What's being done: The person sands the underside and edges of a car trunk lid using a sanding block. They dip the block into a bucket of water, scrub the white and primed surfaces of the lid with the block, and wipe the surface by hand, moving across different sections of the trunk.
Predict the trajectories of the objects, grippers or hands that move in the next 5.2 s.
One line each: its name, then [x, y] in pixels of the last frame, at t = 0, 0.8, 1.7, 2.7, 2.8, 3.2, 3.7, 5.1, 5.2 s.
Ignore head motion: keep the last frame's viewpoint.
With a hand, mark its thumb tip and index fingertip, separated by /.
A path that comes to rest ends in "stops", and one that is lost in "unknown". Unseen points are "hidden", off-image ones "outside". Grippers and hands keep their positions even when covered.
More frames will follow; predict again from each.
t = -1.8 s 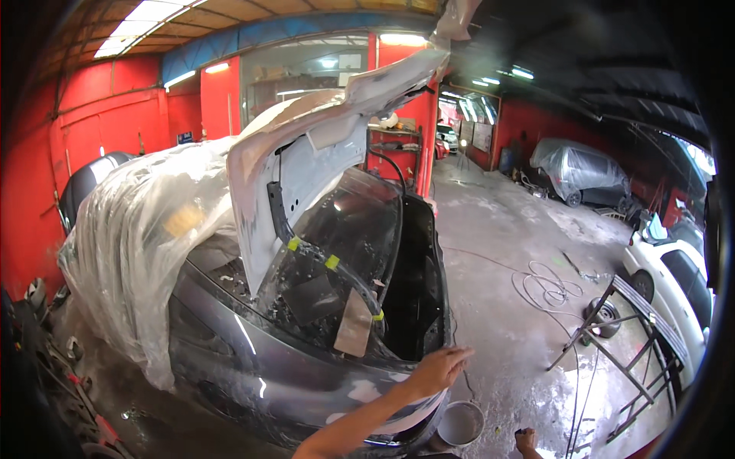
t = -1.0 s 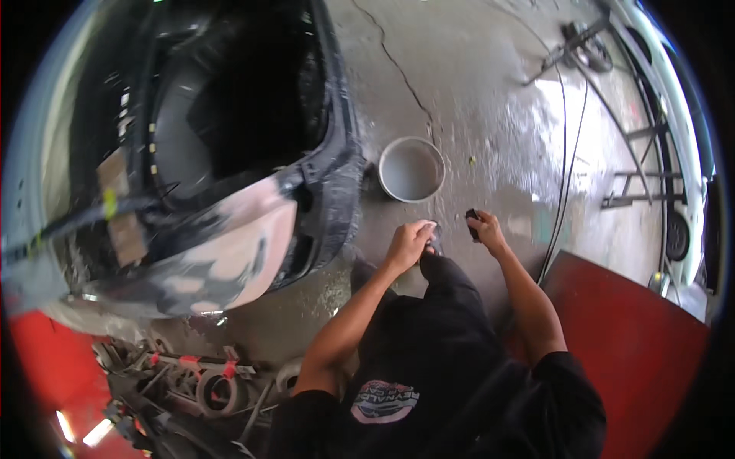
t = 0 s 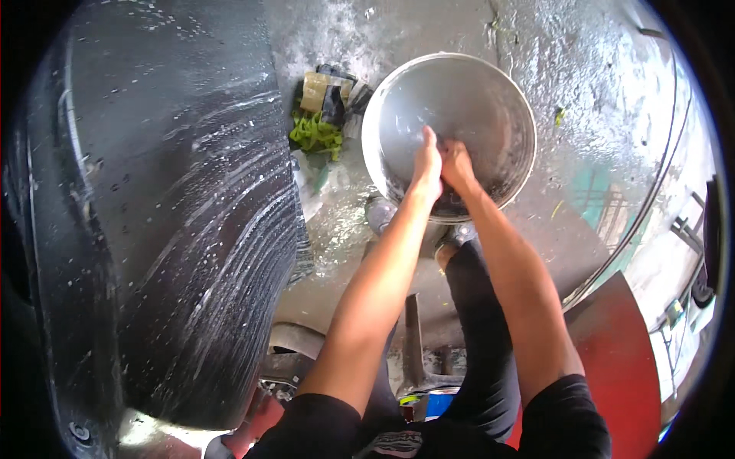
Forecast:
green sanding block: [454, 169] [449, 183] [616, 208] hidden hidden hidden hidden hidden hidden
dark sandpaper sheet: [454, 167] [448, 180] [611, 194] hidden hidden hidden hidden hidden hidden
left hand: [419, 124]/[427, 137] [419, 147]/[434, 156] unknown
right hand: [427, 148]/[433, 143] [461, 194]/[458, 189] [606, 212]/[612, 191] unknown

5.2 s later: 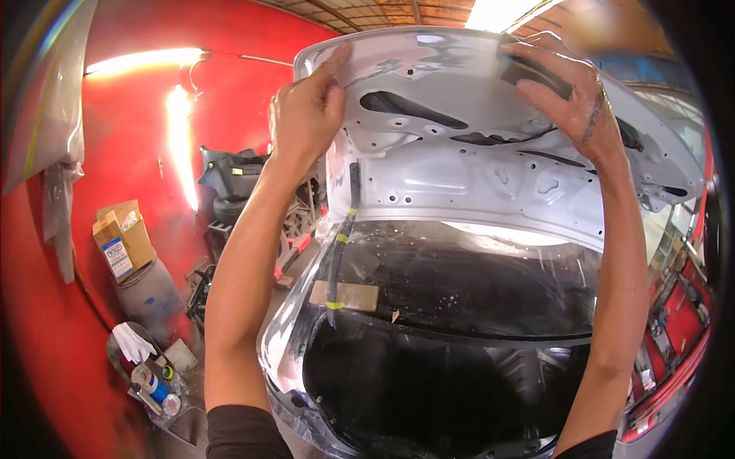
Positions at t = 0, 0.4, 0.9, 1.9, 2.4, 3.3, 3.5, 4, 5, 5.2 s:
green sanding block: [533, 72] [512, 58] [462, 237] [374, 399] [409, 310] [399, 316] stops
dark sandpaper sheet: [533, 70] [511, 57] [468, 229] [388, 386] [439, 355] [433, 368] [430, 373] [435, 397] [423, 387] [436, 340]
white primed car trunk lid: [477, 138] [479, 140] [504, 211] [532, 216] stops
left hand: [335, 90]/[344, 56] [314, 151]/[309, 134] [356, 366]/[358, 356] [374, 398]/[369, 384] [411, 321]/[415, 306] [422, 362]/[421, 362] [418, 371]/[416, 373] [420, 401]/[422, 404] [412, 396]/[412, 396] [411, 346]/[412, 340]
right hand: [524, 87]/[513, 54] [515, 72]/[504, 38] [419, 285]/[406, 250] [406, 380]/[399, 362] [457, 352]/[457, 337] [443, 370]/[441, 357] [433, 380]/[431, 366] [431, 401]/[432, 397] [417, 392]/[416, 390] [430, 342]/[431, 336]

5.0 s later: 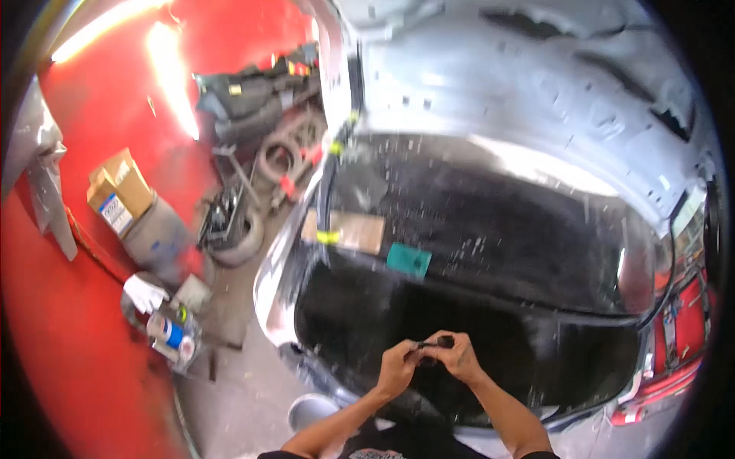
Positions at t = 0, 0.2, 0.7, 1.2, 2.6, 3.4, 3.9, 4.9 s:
dark sandpaper sheet: [434, 343] [455, 298] hidden hidden hidden outside outside outside
white primed car trunk lid: [517, 52] [517, 52] [545, 34] [543, 36] [546, 34] [538, 28] [530, 24] [534, 22]
left hand: [420, 352]/[421, 352] [423, 301]/[426, 292] outside outside outside outside outside outside
right hand: [426, 351]/[426, 347] [447, 302]/[449, 294] unknown

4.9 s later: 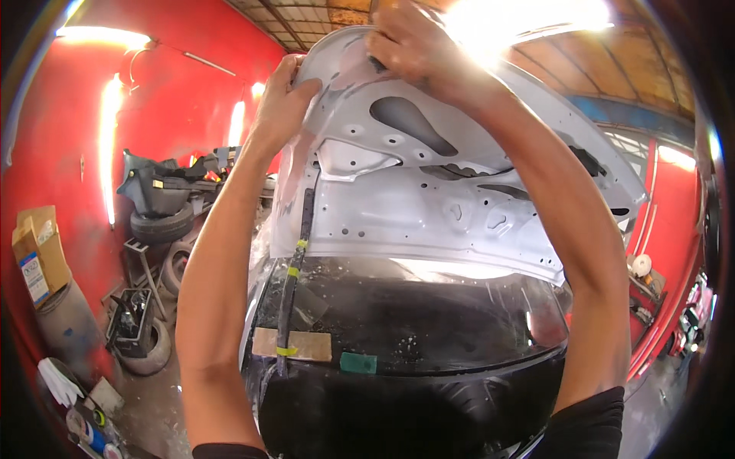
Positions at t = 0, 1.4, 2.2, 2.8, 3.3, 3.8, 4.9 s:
dark sandpaper sheet: [378, 62] hidden hidden hidden hidden [488, 322] [492, 332]
left hand: [320, 82]/[320, 66] [319, 84]/[319, 62] [325, 89]/[322, 66] [321, 92]/[312, 67] [326, 71]/[322, 70] [387, 80]/[352, 44] [416, 103]/[420, 57]
right hand: [409, 57]/[399, 45] [430, 70]/[428, 58] [421, 63]/[419, 51] [410, 64]/[407, 53] [458, 77]/[449, 62] [487, 303]/[484, 290] [496, 335]/[492, 325]

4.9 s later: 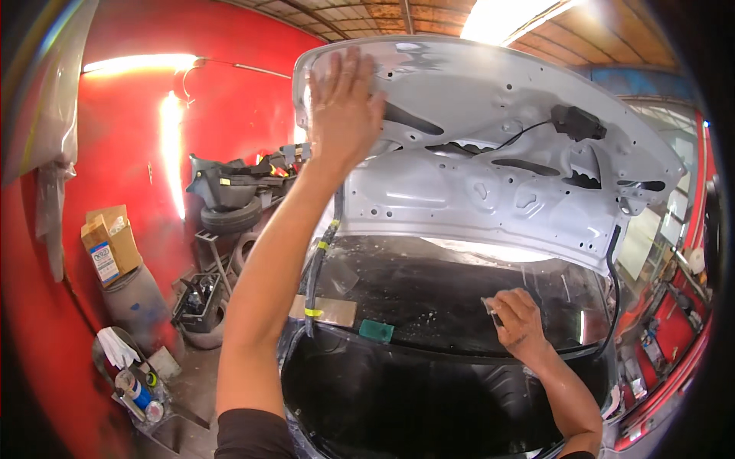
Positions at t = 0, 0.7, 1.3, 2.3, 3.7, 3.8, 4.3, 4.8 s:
green sanding block: [376, 332] [376, 332] [369, 329] [357, 362] [399, 232] [431, 168] [478, 85] [421, 73]
dark sandpaper sheet: [493, 310] [388, 272] [330, 381] [355, 360] [405, 228] [435, 162] [478, 74] [419, 63]
left hand: [380, 93]/[373, 54] [388, 299]/[370, 262] [318, 388]/[322, 386] [348, 371]/[355, 362] [372, 253]/[349, 202] [350, 187]/[324, 144] [307, 50]/[311, 75] [307, 49]/[317, 65]
right hand: [499, 314]/[490, 301] [384, 273]/[384, 264] [369, 346]/[366, 328] [361, 379]/[358, 356] [417, 254]/[401, 224] [445, 196]/[429, 167] [495, 107]/[470, 78] [469, 101]/[433, 72]

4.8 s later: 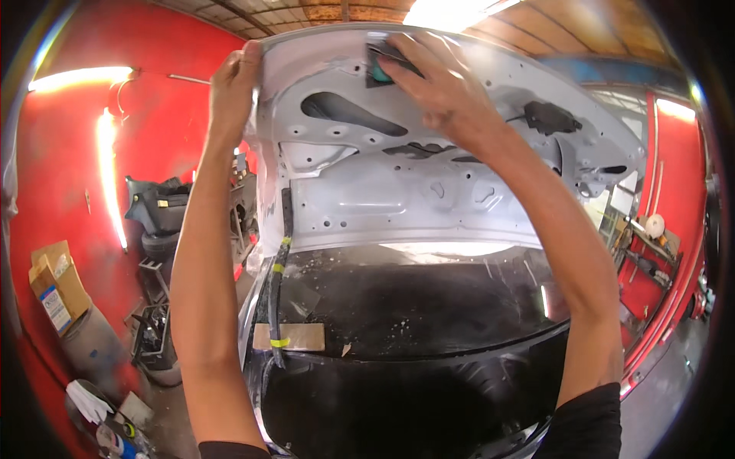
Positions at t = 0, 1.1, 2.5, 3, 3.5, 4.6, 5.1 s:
green sanding block: [388, 65] [409, 68] [376, 31] [365, 33] [397, 38] [341, 38] [363, 38]
dark sandpaper sheet: [388, 54] [407, 59] [373, 27] [362, 29] [394, 34] [339, 35] [359, 34]
right hand: [441, 96]/[405, 64] [439, 92]/[403, 64] [390, 52]/[366, 28] [397, 60]/[365, 38] [384, 63]/[364, 32] [344, 58]/[341, 27] [365, 60]/[352, 23]

